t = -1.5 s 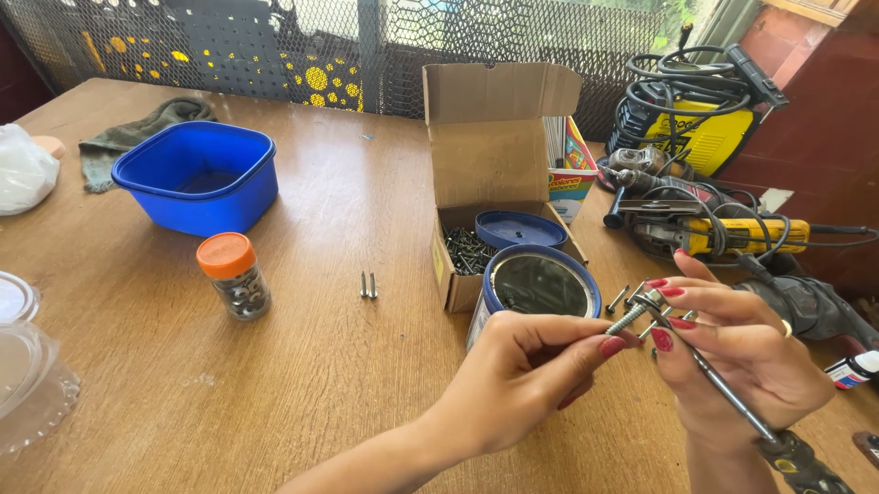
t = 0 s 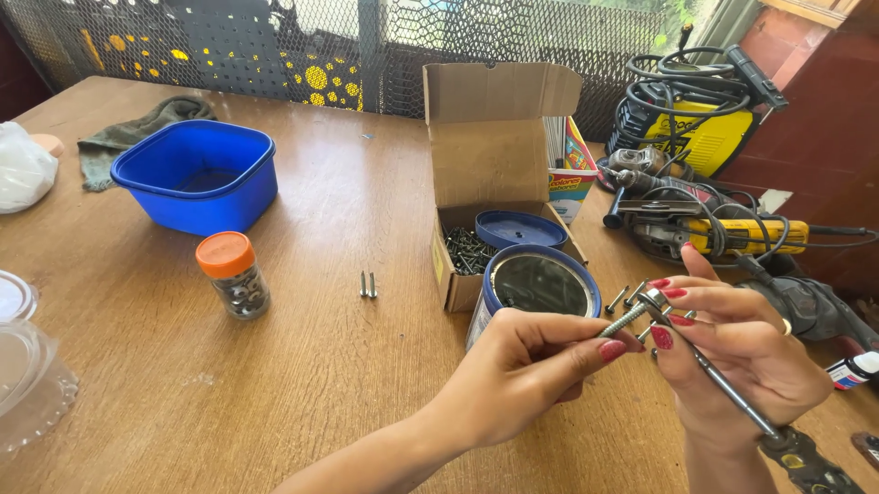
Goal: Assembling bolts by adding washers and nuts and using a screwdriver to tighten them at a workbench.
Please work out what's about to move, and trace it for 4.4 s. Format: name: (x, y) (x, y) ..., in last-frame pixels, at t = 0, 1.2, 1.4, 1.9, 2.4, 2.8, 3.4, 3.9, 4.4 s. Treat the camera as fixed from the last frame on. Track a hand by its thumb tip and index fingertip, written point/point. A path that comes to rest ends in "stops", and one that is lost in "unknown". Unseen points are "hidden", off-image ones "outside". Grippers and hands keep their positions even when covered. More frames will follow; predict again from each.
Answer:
long hex-head screw with washer: (625, 320) (547, 263) (541, 263) (587, 276) (566, 269) (611, 295) (623, 305) (608, 286) (594, 281)
large flathead screwdriver with worn handle: (758, 419) (658, 326) (580, 356) (424, 388) (430, 385) (442, 394) stops
left hand: (618, 352)/(647, 343) (527, 276)/(564, 329) (515, 283)/(562, 329) (573, 295)/(601, 306) (569, 291)/(576, 310) (603, 322)/(619, 318) (607, 328)/(623, 326) (601, 303)/(629, 313) (594, 296)/(599, 273)
right hand: (660, 338)/(682, 332) (553, 335)/(591, 380) (524, 378)/(522, 399) (438, 479)/(429, 485) (492, 415)/(484, 437) (635, 292)/(604, 276) (635, 311)/(629, 287) (619, 298)/(597, 275) (594, 302)/(596, 277)

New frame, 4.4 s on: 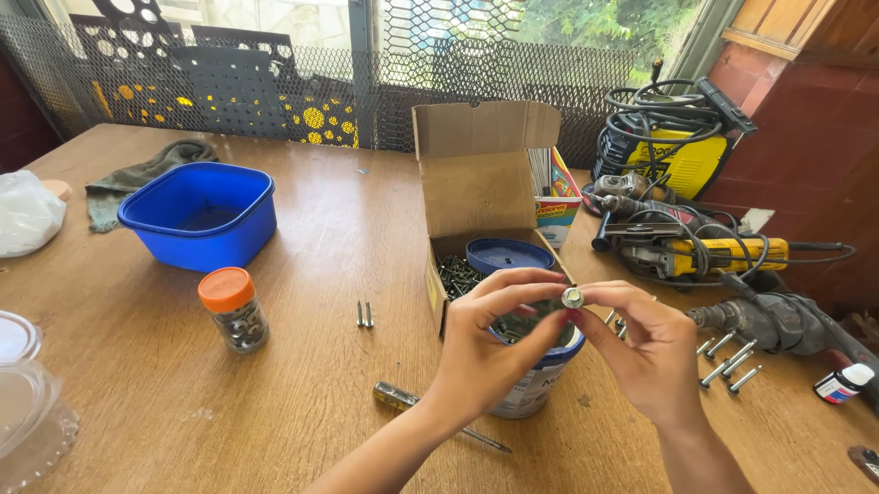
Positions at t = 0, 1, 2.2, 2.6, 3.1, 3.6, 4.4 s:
long hex-head screw with washer: (571, 301) (577, 328) (541, 315) (518, 306) (506, 325) (504, 322) (546, 294)
left hand: (570, 314)/(573, 293) (574, 337)/(595, 332) (554, 311)/(550, 304) (527, 311)/(537, 274) (523, 328)/(517, 308) (534, 334)/(524, 308) (536, 291)/(560, 279)
right hand: (574, 320)/(574, 297) (595, 310)/(573, 307) (543, 347)/(531, 326) (631, 274)/(627, 264) (597, 309)/(611, 300) (606, 307)/(603, 307) (566, 325)/(572, 326)

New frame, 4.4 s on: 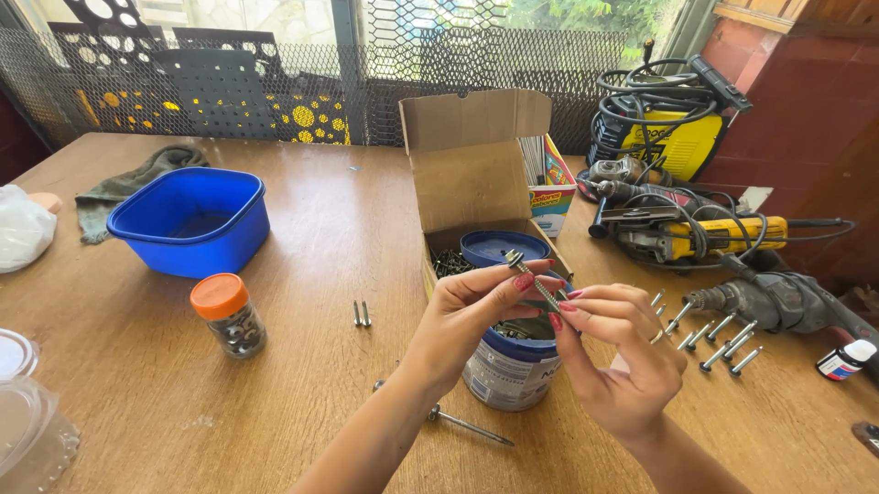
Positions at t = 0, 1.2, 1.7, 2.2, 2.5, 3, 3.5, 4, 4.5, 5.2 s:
long hex-head screw with washer: (538, 287) (506, 293) (511, 302) (457, 285) (531, 335) (555, 359) (554, 355) (553, 354) (568, 365) (568, 366)
large flathead screwdriver with worn handle: (438, 414) (438, 414) (441, 417) (583, 269) (779, 349) (770, 382) (745, 372) (741, 355) (759, 312) (784, 361)
left hand: (528, 284)/(553, 271) (504, 271)/(528, 268) (514, 282)/(538, 278) (445, 267)/(485, 266) (537, 307)/(557, 325) (562, 326)/(579, 356) (560, 322)/(582, 352) (555, 321)/(573, 348) (565, 333)/(580, 359) (570, 333)/(592, 359)
right hand: (560, 317)/(566, 318) (476, 441)/(493, 415) (462, 440)/(486, 425) (570, 334)/(566, 334) (677, 314)/(680, 324) (646, 339)/(640, 324) (626, 343)/(622, 325) (637, 335)/(622, 294) (642, 322)/(631, 328) (643, 337)/(644, 342)

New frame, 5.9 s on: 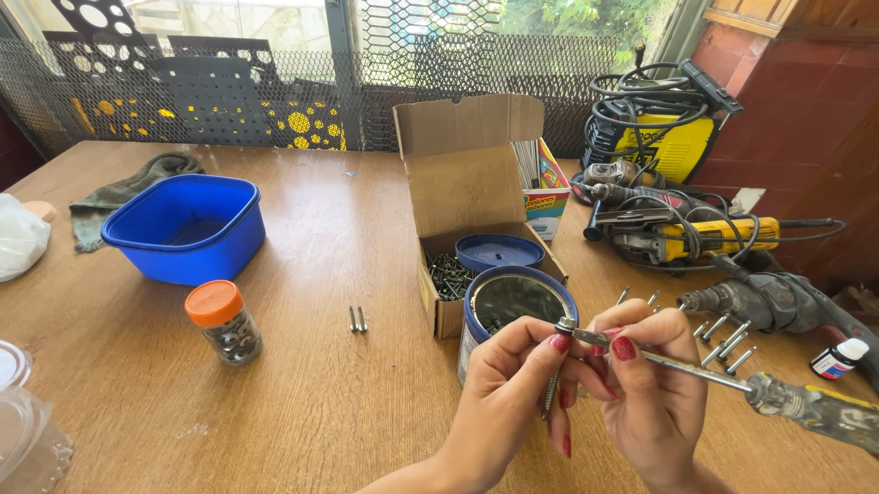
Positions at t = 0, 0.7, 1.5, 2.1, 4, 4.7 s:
long hex-head screw with washer: (555, 370) (549, 370) (554, 370) (528, 350) (476, 302) (457, 286)
large flathead screwdriver with worn handle: (744, 387) (740, 402) (744, 402) (770, 391) (567, 164) hidden
left hand: (562, 339)/(584, 359) (559, 337)/(565, 361) (563, 338)/(563, 360) (537, 317)/(535, 332) (474, 305)/(477, 312) (457, 290)/(460, 298)
right hand: (622, 347)/(628, 349) (618, 350)/(622, 349) (626, 346)/(626, 350) (678, 326)/(669, 330) (576, 173)/(575, 187) (525, 175)/(537, 181)

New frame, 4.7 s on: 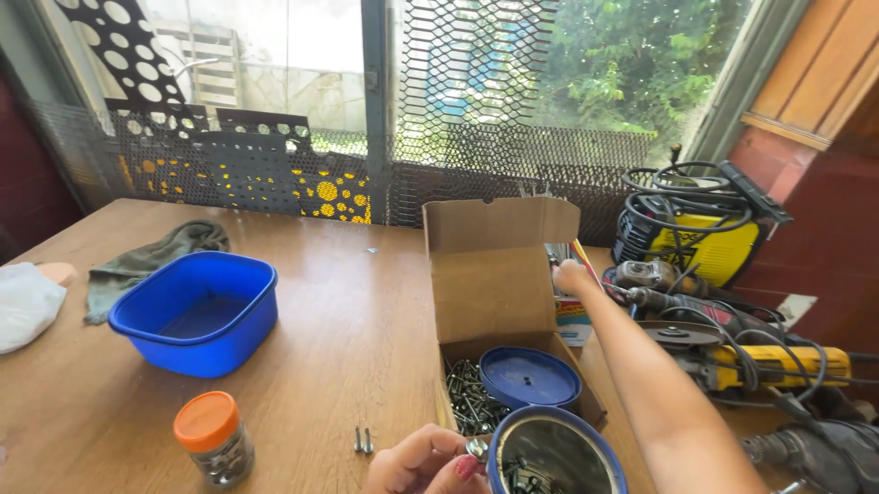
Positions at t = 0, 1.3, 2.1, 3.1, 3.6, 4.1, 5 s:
long hex-head screw with washer: (475, 451) (499, 493) outside outside outside outside outside
small yellow screwdriver: hidden (631, 359) outside outside outside outside outside
left hand: (476, 459)/(478, 467) (494, 486)/outside outside outside outside outside outside
right hand: (552, 265)/(563, 272) (624, 298)/(627, 317) outside outside outside outside outside

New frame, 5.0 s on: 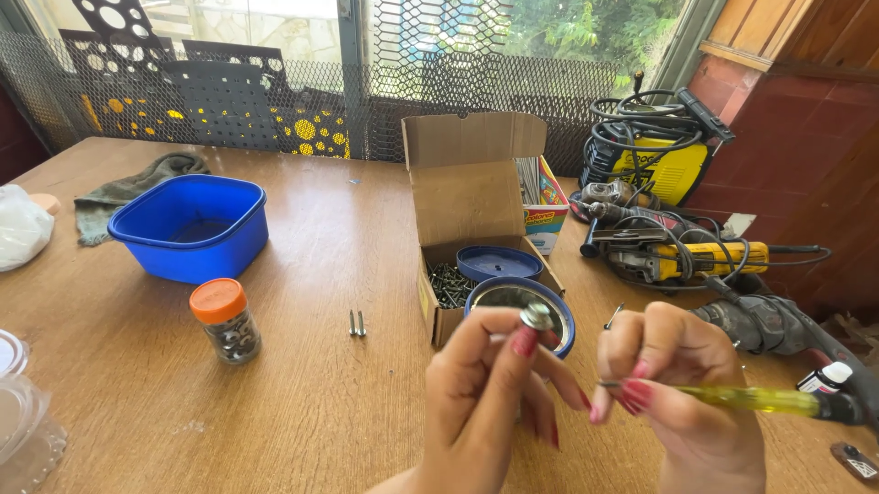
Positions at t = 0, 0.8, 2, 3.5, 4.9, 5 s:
long hex-head screw with washer: (533, 329) (565, 344) (569, 352) (596, 387) (605, 390) (594, 386)
small yellow screwdriver: (728, 397) (744, 412) (758, 434) (714, 425) (709, 445) (694, 445)
left hand: (523, 334)/(546, 338) (562, 353)/(575, 354) (563, 355)/(582, 372) (596, 398)/(597, 413) (606, 400)/(603, 414) (593, 395)/(589, 415)
right hand: (628, 382)/(649, 379) (680, 397)/(689, 389) (693, 424)/(706, 410) (655, 404)/(659, 405) (657, 411)/(677, 413) (642, 413)/(663, 412)

